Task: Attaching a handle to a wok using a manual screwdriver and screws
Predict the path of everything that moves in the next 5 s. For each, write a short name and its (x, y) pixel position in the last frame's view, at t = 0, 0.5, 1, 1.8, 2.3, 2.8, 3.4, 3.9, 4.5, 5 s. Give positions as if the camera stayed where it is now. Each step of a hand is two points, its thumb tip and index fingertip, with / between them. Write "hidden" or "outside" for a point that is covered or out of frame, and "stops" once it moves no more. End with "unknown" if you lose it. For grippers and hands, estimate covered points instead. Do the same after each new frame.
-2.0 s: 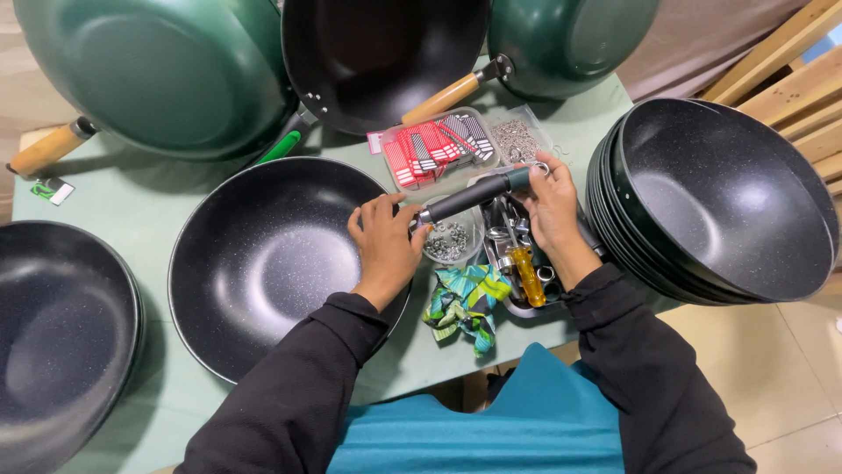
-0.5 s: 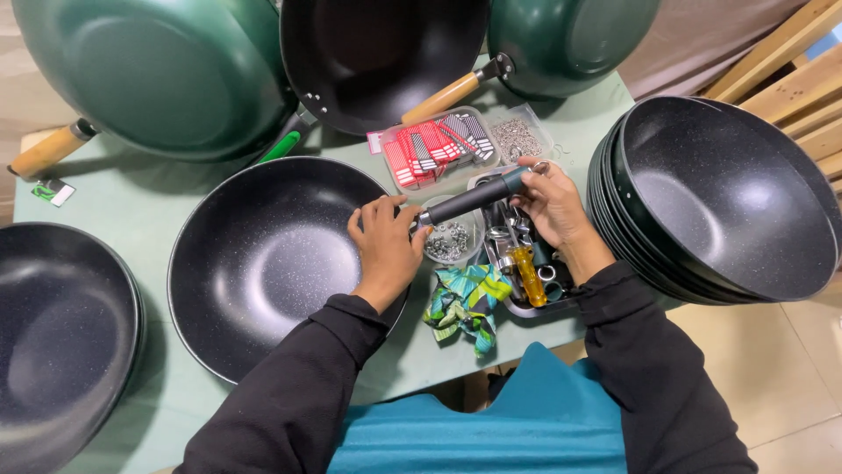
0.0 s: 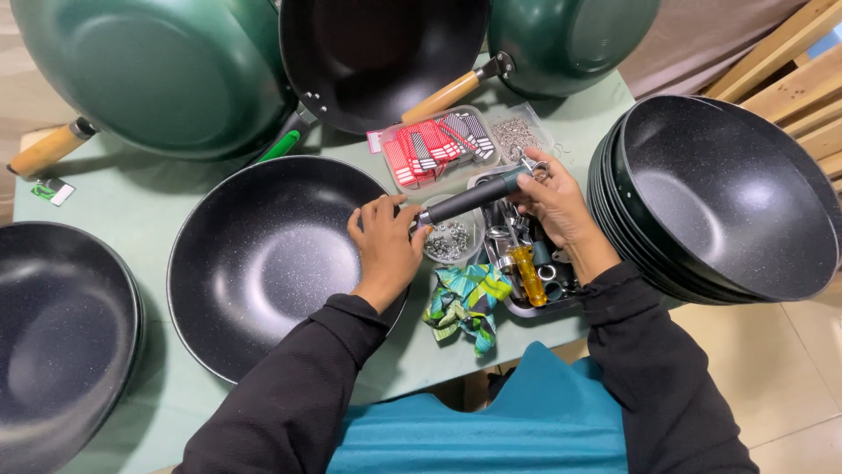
right hand: (519, 177)/(529, 148) (516, 175)/(526, 150) (518, 174)/(528, 155) (517, 176)/(533, 151) (523, 174)/(524, 165) (527, 178)/(524, 158) (524, 173)/(525, 162) (537, 168)/(532, 158) stops

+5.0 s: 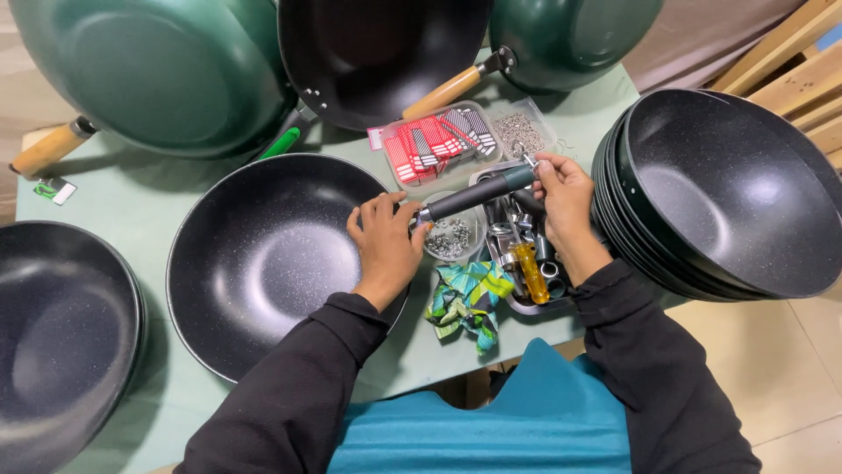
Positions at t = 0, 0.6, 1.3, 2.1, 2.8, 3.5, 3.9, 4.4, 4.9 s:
right hand: (543, 162)/(538, 156) (535, 168)/(535, 162) (535, 164)/(531, 173) (536, 173)/(532, 156) (536, 159)/(530, 175) (532, 164)/(527, 162) (532, 164)/(527, 172) (532, 168)/(528, 155) (533, 171)/(532, 151)

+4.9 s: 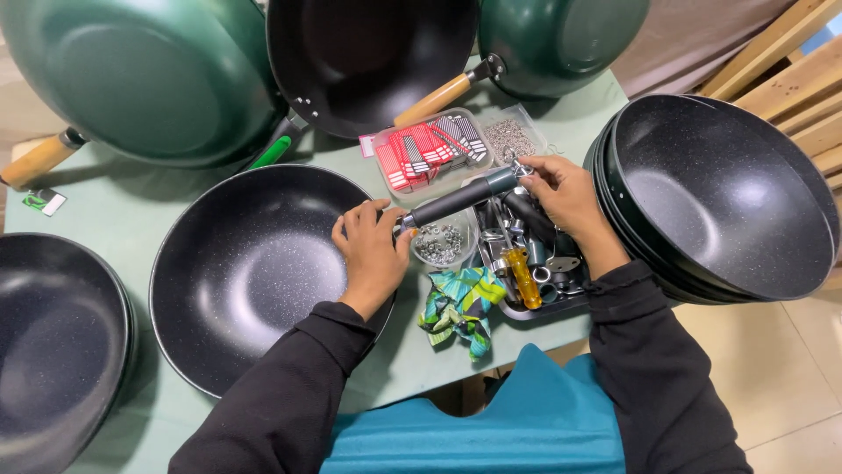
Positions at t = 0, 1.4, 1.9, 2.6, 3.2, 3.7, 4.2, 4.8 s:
right hand: (524, 176)/(523, 156) (521, 192)/(522, 165) (518, 169)/(520, 185) (522, 176)/(517, 163) (521, 176)/(520, 157) (519, 171)/(516, 185) (520, 189)/(520, 164) (521, 169)/(522, 184)

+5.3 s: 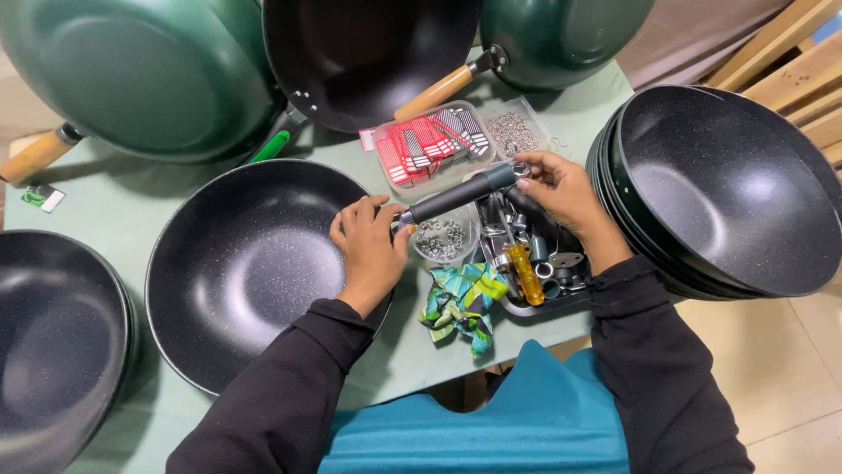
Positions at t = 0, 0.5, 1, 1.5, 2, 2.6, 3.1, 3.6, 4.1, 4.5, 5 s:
right hand: (517, 185)/(518, 157) (519, 167)/(515, 161) (521, 165)/(517, 158) (520, 174)/(518, 157) (517, 165)/(518, 184) (523, 191)/(519, 166) (521, 169)/(524, 186) (521, 184)/(517, 158) (521, 170)/(521, 181) (517, 169)/(521, 185) (520, 186)/(513, 159)

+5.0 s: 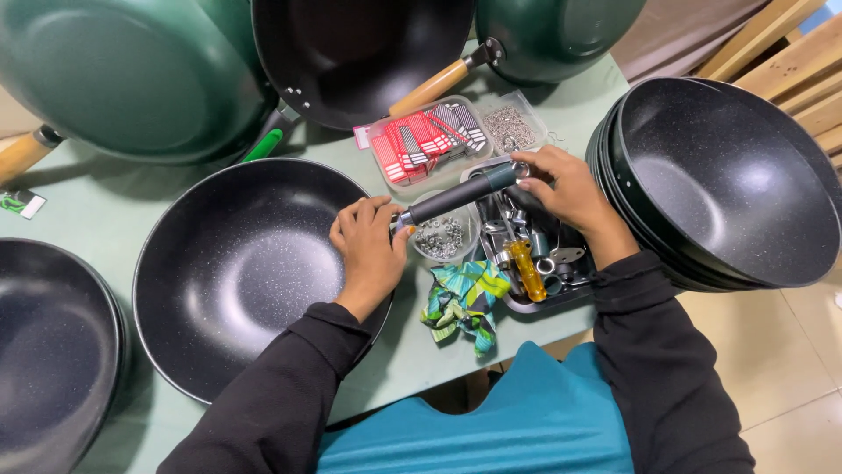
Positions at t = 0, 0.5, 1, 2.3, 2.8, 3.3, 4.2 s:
metal ring-head screw: (521, 169) (519, 167) (518, 166) (518, 157) (518, 158) (521, 169) (517, 151)
right hand: (520, 180)/(512, 153) (516, 173)/(510, 159) (519, 170)/(514, 159) (517, 163)/(524, 186) (513, 160)/(522, 194) (499, 170)/(501, 158) (512, 158)/(517, 183)

